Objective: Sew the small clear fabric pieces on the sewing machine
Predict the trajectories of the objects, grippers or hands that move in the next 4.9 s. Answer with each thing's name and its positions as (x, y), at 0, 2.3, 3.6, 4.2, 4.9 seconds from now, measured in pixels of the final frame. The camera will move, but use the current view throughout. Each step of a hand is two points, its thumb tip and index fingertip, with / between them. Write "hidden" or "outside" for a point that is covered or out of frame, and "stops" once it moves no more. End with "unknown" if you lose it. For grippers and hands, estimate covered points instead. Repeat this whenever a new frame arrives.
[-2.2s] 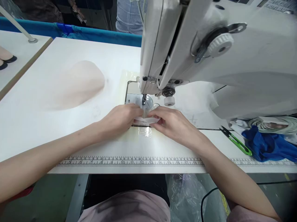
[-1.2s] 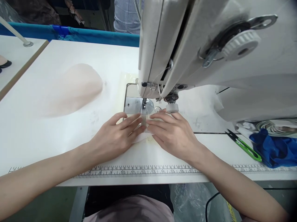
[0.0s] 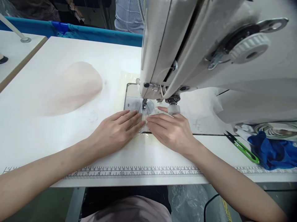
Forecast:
sheer mesh fabric piece: (144, 118) (144, 109) (143, 114) (145, 114) (145, 116)
left hand: (135, 129)/(146, 122) (138, 115)/(143, 107) (137, 117)/(144, 112) (141, 126)/(145, 113) (142, 136)/(147, 118)
right hand: (152, 122)/(149, 127) (156, 110)/(147, 110) (157, 120)/(148, 121) (159, 116)/(149, 110) (157, 118)/(148, 116)

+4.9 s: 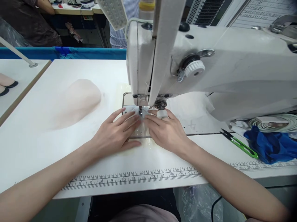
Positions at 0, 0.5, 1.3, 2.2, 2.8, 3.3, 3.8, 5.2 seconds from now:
sheer mesh fabric piece: (142, 121) (139, 123) (139, 122) (140, 121) (140, 121) (140, 117) (140, 113) (132, 125)
left hand: (141, 141)/(144, 123) (137, 132)/(142, 124) (135, 131)/(139, 121) (135, 128)/(141, 121) (137, 130)/(142, 122) (138, 129)/(141, 116) (137, 123)/(139, 111) (122, 111)/(122, 115)
right hand: (152, 123)/(144, 121) (148, 126)/(144, 129) (146, 130)/(143, 131) (148, 127)/(143, 127) (147, 126)/(142, 124) (144, 125)/(143, 120) (147, 123)/(146, 120) (138, 130)/(137, 129)

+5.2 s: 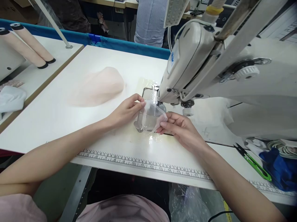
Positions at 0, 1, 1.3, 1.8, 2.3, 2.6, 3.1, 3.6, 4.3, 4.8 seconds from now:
sheer mesh fabric piece: (152, 117) (152, 116) (151, 116) (151, 122) (150, 120) (151, 122) (152, 123) (152, 123) (152, 125) (152, 127)
left hand: (145, 102)/(144, 106) (151, 113)/(153, 110) (154, 117)/(152, 118) (156, 124)/(141, 125) (153, 123)/(151, 111) (156, 122)/(153, 122) (153, 120)/(154, 120) (153, 119)/(151, 121) (155, 119)/(151, 122) (154, 122)/(154, 124)
right hand: (160, 122)/(157, 121) (163, 122)/(165, 117) (160, 123)/(162, 120) (158, 125)/(160, 124) (159, 123)/(161, 124) (159, 124)/(159, 124) (161, 124)/(158, 120) (162, 125)/(156, 120) (161, 124)/(157, 123) (163, 125)/(162, 127)

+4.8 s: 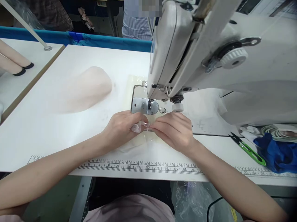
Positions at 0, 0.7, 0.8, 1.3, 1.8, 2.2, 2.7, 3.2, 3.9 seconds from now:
sheer mesh fabric piece: (143, 127) (141, 130) (141, 130) (141, 128) (146, 113) stops
left hand: (145, 121)/(145, 124) (141, 123)/(147, 127) (140, 123)/(147, 127) (148, 130)/(140, 136) (143, 124)/(150, 117) (147, 127)/(153, 120) (147, 124)/(153, 116) (148, 123)/(153, 114) (147, 122)/(153, 112)
right hand: (154, 124)/(152, 127) (147, 128)/(151, 126) (148, 127)/(151, 129) (149, 128)/(150, 132) (150, 116)/(151, 120) (158, 115)/(150, 114) (159, 117)/(152, 113) stops

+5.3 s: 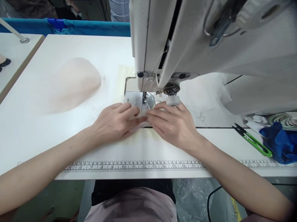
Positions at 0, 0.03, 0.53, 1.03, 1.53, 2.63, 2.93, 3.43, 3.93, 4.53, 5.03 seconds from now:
sheer mesh fabric piece: (143, 117) (143, 117) (142, 110) (142, 105) (142, 104) (143, 103) (143, 102) (142, 104) (144, 103) stops
left hand: (142, 123)/(145, 120) (141, 124)/(146, 120) (139, 121)/(147, 115) (138, 117)/(148, 110) (137, 117)/(146, 111) (138, 113)/(146, 106) (143, 125)/(140, 99) (125, 105)/(141, 103) (133, 110)/(144, 109) stops
right hand: (152, 115)/(152, 121) (153, 115)/(152, 121) (154, 113)/(151, 118) (157, 108)/(147, 106) (157, 110)/(148, 107) (158, 108)/(149, 105) (161, 107)/(153, 109) (148, 121)/(139, 120) (155, 111)/(151, 111) (151, 108)/(149, 101) (152, 108)/(150, 102)

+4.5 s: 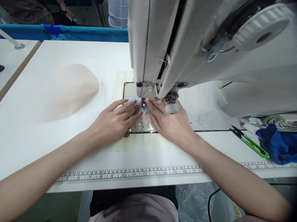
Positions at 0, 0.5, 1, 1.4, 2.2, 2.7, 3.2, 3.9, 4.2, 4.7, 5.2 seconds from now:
sheer mesh fabric piece: (144, 107) (143, 108) (142, 112) (142, 113) (142, 111) (141, 106) (140, 102) (140, 127) (134, 134) (128, 147) (98, 141)
left hand: (131, 119)/(143, 114) (131, 118)/(143, 113) (131, 119)/(143, 113) (130, 121)/(142, 114) (130, 117)/(144, 112) (133, 114)/(143, 105) (133, 113)/(141, 102) (134, 127)/(134, 133) (127, 122)/(124, 131) (128, 203)/(125, 194) (91, 139)/(105, 125)
right hand: (150, 113)/(148, 106) (151, 113)/(149, 107) (154, 120)/(145, 116) (156, 119)/(146, 118) (157, 118)/(147, 118) (156, 114)/(145, 113) (159, 111)/(148, 108) (151, 137)/(145, 125) (147, 148)/(142, 140) (128, 129)/(124, 137) (96, 143)/(94, 133)

